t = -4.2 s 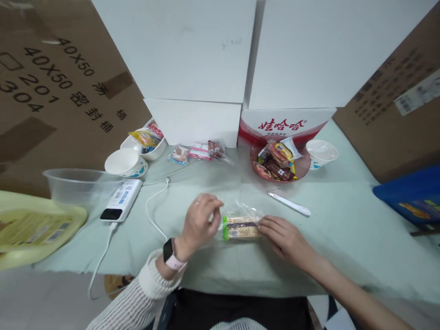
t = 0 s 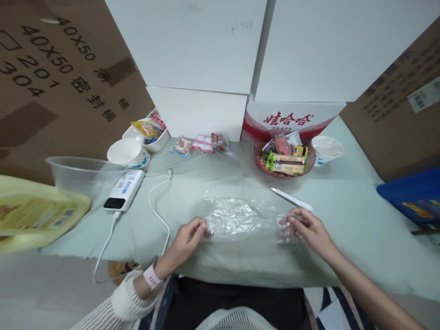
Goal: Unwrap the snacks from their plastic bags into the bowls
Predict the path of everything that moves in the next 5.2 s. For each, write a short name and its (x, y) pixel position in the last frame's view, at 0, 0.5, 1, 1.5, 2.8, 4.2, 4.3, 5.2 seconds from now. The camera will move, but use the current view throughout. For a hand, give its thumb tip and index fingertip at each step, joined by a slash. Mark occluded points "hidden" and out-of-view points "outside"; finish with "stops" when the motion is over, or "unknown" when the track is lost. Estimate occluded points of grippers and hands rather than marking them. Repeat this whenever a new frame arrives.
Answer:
clear plastic wrap: (244, 220) (241, 212) (237, 210) (239, 211) (231, 217) (237, 217) (237, 217) (240, 221)
left hand: (206, 225)/(208, 233) (205, 199)/(207, 203) (229, 221)/(237, 209) (236, 243)/(240, 216) (229, 237)/(234, 218) (223, 221)/(220, 202) (221, 219)/(219, 202) (237, 218)/(243, 218)
right hand: (289, 217)/(289, 221) (279, 200)/(277, 199) (274, 222)/(269, 207) (278, 239)/(274, 239) (249, 217)/(244, 200) (251, 213)/(249, 203) (252, 213)/(249, 204) (244, 222)/(248, 223)

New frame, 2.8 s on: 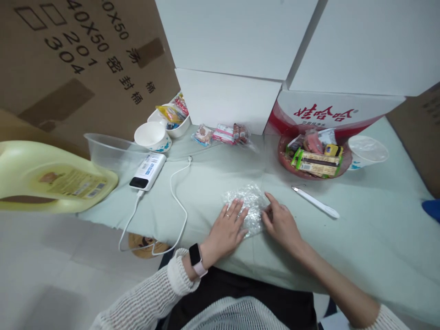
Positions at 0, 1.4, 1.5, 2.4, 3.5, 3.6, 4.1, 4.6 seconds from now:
clear plastic wrap: (247, 209) (254, 210) (254, 210) (260, 215) (324, 138) stops
red-brown snack pack: (241, 134) (241, 134) (241, 134) (241, 134) (241, 134) (241, 134) (242, 129) (249, 140)
white utility knife: (316, 203) (316, 203) (316, 203) (316, 203) (316, 203) (316, 203) (309, 197) (306, 196)
left hand: (245, 229)/(251, 211) (238, 212)/(237, 194) (237, 210)/(236, 193) (257, 211)/(262, 212) (251, 217)/(260, 216) (246, 209)/(254, 203) (251, 146)/(250, 131) (241, 150)/(247, 145)
right hand: (267, 212)/(263, 194) (269, 209)/(267, 198) (270, 209)/(268, 199) (265, 216)/(267, 218) (311, 149)/(312, 150) (305, 151)/(308, 152) (310, 201)/(306, 192) (308, 200)/(307, 201)

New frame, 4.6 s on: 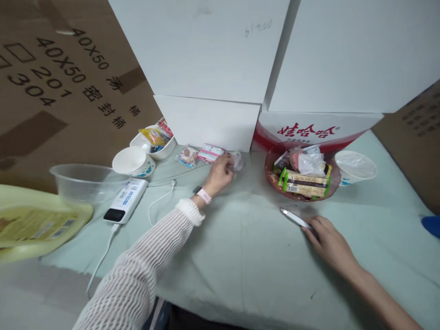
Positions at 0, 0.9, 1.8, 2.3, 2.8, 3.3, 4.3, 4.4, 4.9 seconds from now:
red-brown snack pack: (235, 162) (238, 235) (244, 242) (247, 245) (247, 247) (247, 253) (246, 253) (245, 254) (280, 239)
clear plastic wrap: (237, 162) (236, 235) (251, 244) (255, 248) (259, 268) (257, 267) (230, 242) (228, 244) (243, 256)
white utility knife: (299, 221) (250, 246) (331, 246) stops
left hand: (227, 173)/(233, 167) (234, 247)/(227, 211) (235, 252)/(241, 228) (230, 243)/(236, 235) (223, 287)/(231, 292) (232, 272)/(235, 251) (233, 193)/(231, 188) (233, 193)/(232, 187) (226, 266)/(235, 251)
right hand: (302, 227)/(301, 226) (260, 248)/(256, 247) (281, 250)/(265, 251) (282, 255)/(277, 248) (300, 301)/(284, 295) (285, 273)/(270, 263) (254, 262)/(243, 242) (254, 264)/(246, 246) (282, 252)/(280, 233)

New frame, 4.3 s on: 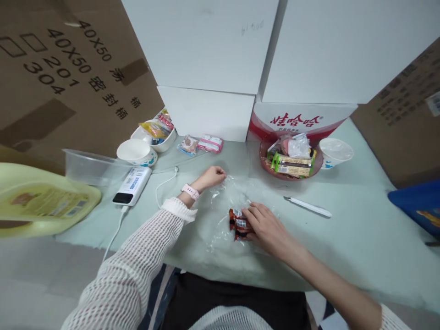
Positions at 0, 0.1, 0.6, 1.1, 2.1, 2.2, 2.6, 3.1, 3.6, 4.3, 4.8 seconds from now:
red-brown snack pack: (242, 225) (242, 226) (270, 209) (269, 144) stops
clear plastic wrap: (228, 215) (227, 216) (240, 224) (243, 221) (253, 223) (255, 226) (251, 216) (253, 212) (254, 212) (243, 227) (240, 216)
left hand: (230, 175)/(228, 172) (230, 174)/(229, 170) (226, 234)/(233, 222) (220, 252)/(231, 235) (213, 246)/(220, 247) (216, 243)/(221, 246) (218, 200)/(218, 208) (225, 208)/(231, 197) (233, 230)/(236, 207) (237, 265)/(248, 250) (226, 211)/(231, 217)
right hand: (249, 230)/(240, 213) (249, 231)/(242, 217) (271, 215)/(270, 200) (291, 198)/(283, 191) (300, 258)/(293, 258) (302, 253)/(295, 254) (286, 207)/(284, 200) (280, 218)/(279, 199) (287, 237)/(284, 232) (275, 257)/(268, 256) (260, 214)/(263, 196)

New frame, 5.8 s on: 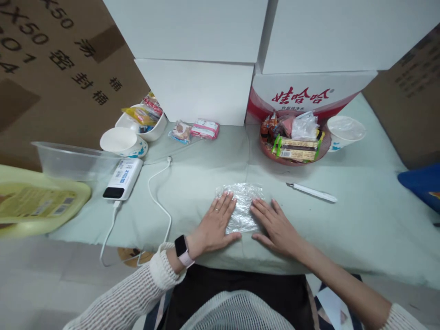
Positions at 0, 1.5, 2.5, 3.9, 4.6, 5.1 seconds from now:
clear plastic wrap: (241, 207) (242, 206) (241, 199) (367, 110) (346, 128) (346, 128)
pink wafer pack: (206, 129) (206, 129) (206, 129) (206, 129) (208, 129) (219, 154)
clear plastic wrap: (206, 128) (206, 128) (206, 128) (206, 128) (210, 128) (220, 153)
white utility knife: (312, 192) (312, 192) (312, 192) (312, 192) (306, 191) (299, 189)
left hand: (240, 237)/(238, 202) (223, 208)/(220, 190) (239, 219)/(240, 198) (238, 214)/(244, 213) (206, 128)/(211, 120) unknown
right hand: (254, 232)/(249, 213) (263, 201)/(262, 184) (258, 209)/(255, 205) (360, 117)/(355, 120) (313, 198)/(308, 190) (302, 197)/(298, 197)

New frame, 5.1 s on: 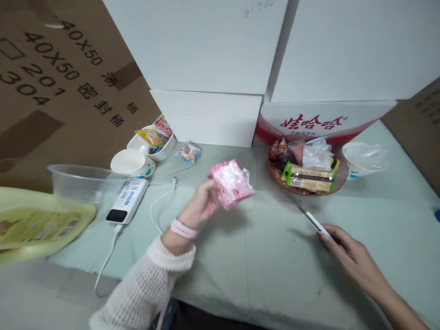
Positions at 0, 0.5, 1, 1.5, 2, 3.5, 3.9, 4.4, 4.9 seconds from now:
pink wafer pack: (228, 178) (243, 222) (242, 226) (238, 238) (244, 240) (259, 246) (260, 243) (260, 245) (287, 249)
clear plastic wrap: (229, 177) (244, 220) (244, 224) (240, 237) (259, 243) (268, 247) (259, 223) (256, 218) (249, 244)
white utility knife: (318, 226) (273, 247) (315, 225) (332, 243) stops
right hand: (321, 237)/(317, 234) (277, 257)/(268, 245) (320, 234)/(317, 228) (245, 247)/(243, 246) (285, 251)/(285, 255) (314, 272)/(306, 273) (298, 242)/(287, 241) (269, 252)/(263, 232) (298, 257)/(293, 244)

